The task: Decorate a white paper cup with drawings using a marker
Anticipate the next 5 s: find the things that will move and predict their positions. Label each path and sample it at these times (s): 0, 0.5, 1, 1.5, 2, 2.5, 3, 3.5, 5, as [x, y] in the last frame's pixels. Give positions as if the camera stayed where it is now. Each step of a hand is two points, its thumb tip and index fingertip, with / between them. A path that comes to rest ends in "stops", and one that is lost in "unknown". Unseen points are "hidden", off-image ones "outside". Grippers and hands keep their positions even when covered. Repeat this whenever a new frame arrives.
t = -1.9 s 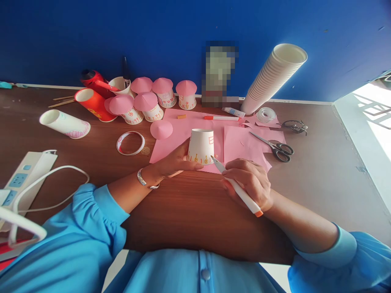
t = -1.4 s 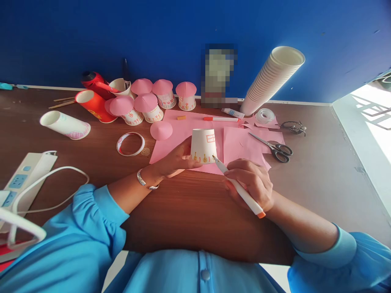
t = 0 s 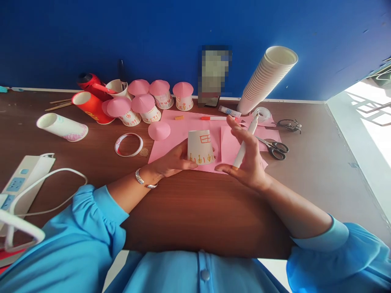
white marker with orange end: [246, 142] [233, 144] [236, 145] [230, 180] [226, 179] stops
left hand: [200, 166]/[210, 144] [210, 171]/[213, 141] [207, 165]/[207, 140] [206, 159]/[201, 139] [207, 162]/[202, 140] stops
right hand: [214, 169]/[229, 131] [207, 163]/[215, 131] [211, 162]/[222, 132] [218, 179]/[209, 170] [217, 172]/[214, 171] stops

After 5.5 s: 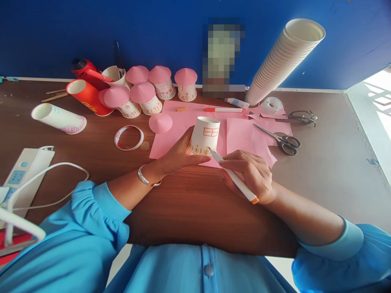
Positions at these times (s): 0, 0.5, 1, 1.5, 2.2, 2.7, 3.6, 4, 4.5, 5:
white paper cup with window drawing: [205, 137] [200, 131] [203, 135] [200, 131] [194, 126] [195, 128] [203, 140] stops
white marker with orange end: [233, 176] [235, 179] [234, 178] [243, 174] [242, 163] [243, 153] [236, 142] [244, 141] [244, 148] [262, 156]
orange marker cap: [181, 109] [181, 109] [181, 109] [181, 109] [181, 109] [181, 109] [181, 109] [182, 109] [182, 109] [190, 134]
left hand: [213, 159]/[208, 134] [208, 153]/[210, 132] [211, 157]/[209, 132] [200, 149]/[211, 130] [191, 145]/[207, 122] [193, 148]/[208, 132] [211, 161]/[206, 126] [195, 143]/[196, 115] [181, 110]/[182, 111] [194, 139]/[189, 134]
right hand: [224, 168]/[220, 168] [224, 172]/[220, 172] [224, 171]/[218, 171] [229, 177]/[218, 167] [231, 161]/[220, 157] [225, 156]/[223, 145] [225, 149]/[220, 135] [231, 145]/[226, 133] [232, 149]/[225, 134] [254, 151]/[246, 146]

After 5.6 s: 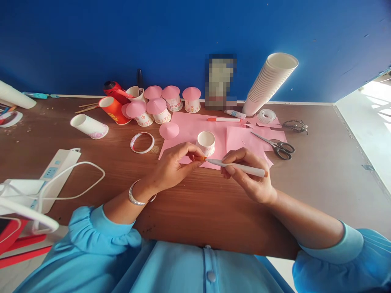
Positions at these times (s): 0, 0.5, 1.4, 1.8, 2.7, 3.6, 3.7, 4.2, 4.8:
white marker with orange end: [236, 167] [229, 174] [225, 176] [222, 173] [214, 164] [195, 123] [196, 123] hidden hidden
orange marker cap: [200, 159] [199, 170] [200, 172] [199, 171] [195, 164] [183, 125] [183, 126] hidden hidden
white marker with red end: [227, 120] [227, 120] [227, 120] [227, 120] [227, 120] [227, 120] [227, 120] [230, 120] [253, 139]
red marker cap: [211, 120] [211, 120] [211, 120] [211, 120] [211, 120] [211, 120] [211, 120] [216, 118] [224, 136]
left hand: [204, 161]/[203, 158] [203, 173]/[204, 172] [202, 173]/[202, 174] [204, 174]/[202, 174] [200, 165]/[200, 164] [184, 126]/[187, 124] [184, 126]/[188, 123] [214, 118]/[215, 120] [223, 134]/[220, 138]
right hand: [226, 167]/[226, 165] [217, 176]/[217, 176] [214, 175]/[215, 177] [213, 172]/[213, 176] [219, 164]/[218, 164] [218, 154]/[216, 151] [218, 154]/[217, 151] [219, 152]/[218, 152] [246, 134]/[231, 133]

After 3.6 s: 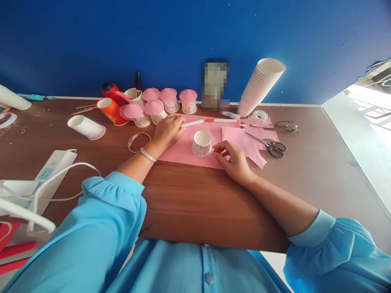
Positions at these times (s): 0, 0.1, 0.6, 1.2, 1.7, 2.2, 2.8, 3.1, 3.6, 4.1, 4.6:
white paper cup with window drawing: [202, 143] [202, 143] [202, 143] [202, 143] [202, 143] [202, 143] [200, 144] [207, 148] [212, 144] [200, 134] [198, 131]
white marker with red end: [224, 120] [224, 120] [225, 121] [246, 136] [240, 146] [280, 121] [222, 142] [225, 139] [235, 133] [248, 127] [236, 126]
red marker cap: [210, 120] [210, 120] [212, 119] [220, 134] [209, 145] [171, 141] [176, 140] stops
left hand: [181, 126]/[184, 125] [181, 127]/[184, 124] [209, 119]/[211, 121] [217, 133]/[215, 136] [208, 148]/[208, 144] [176, 142]/[178, 141] [192, 156]/[196, 135] [202, 162]/[206, 144] [219, 163]/[218, 140] [209, 151]/[205, 138] [206, 149]/[204, 136]
right hand: [214, 153]/[212, 150] [214, 153]/[212, 150] [214, 151]/[214, 151] [239, 132]/[225, 131] [236, 140]/[222, 142] [270, 117]/[260, 121] [205, 155]/[208, 136] [207, 153]/[212, 135] [220, 138]/[223, 129] [246, 123]/[245, 131] [234, 122]/[229, 126]

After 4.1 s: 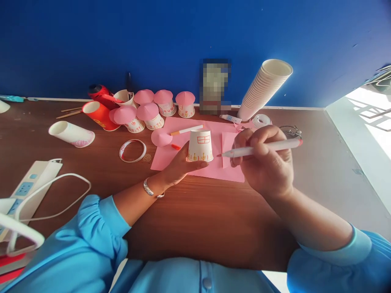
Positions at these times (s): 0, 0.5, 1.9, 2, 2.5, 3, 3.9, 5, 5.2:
white paper cup with window drawing: [200, 146] [198, 140] stops
white marker with red end: [261, 148] [241, 137] [237, 143] [238, 140] [234, 143] [236, 145] [236, 150] stops
right hand: [258, 143]/[255, 150] [239, 132]/[232, 135] [223, 141]/[225, 147] [225, 140]/[227, 147] [218, 146]/[220, 150] [218, 148]/[221, 148] [213, 153]/[220, 154] stops

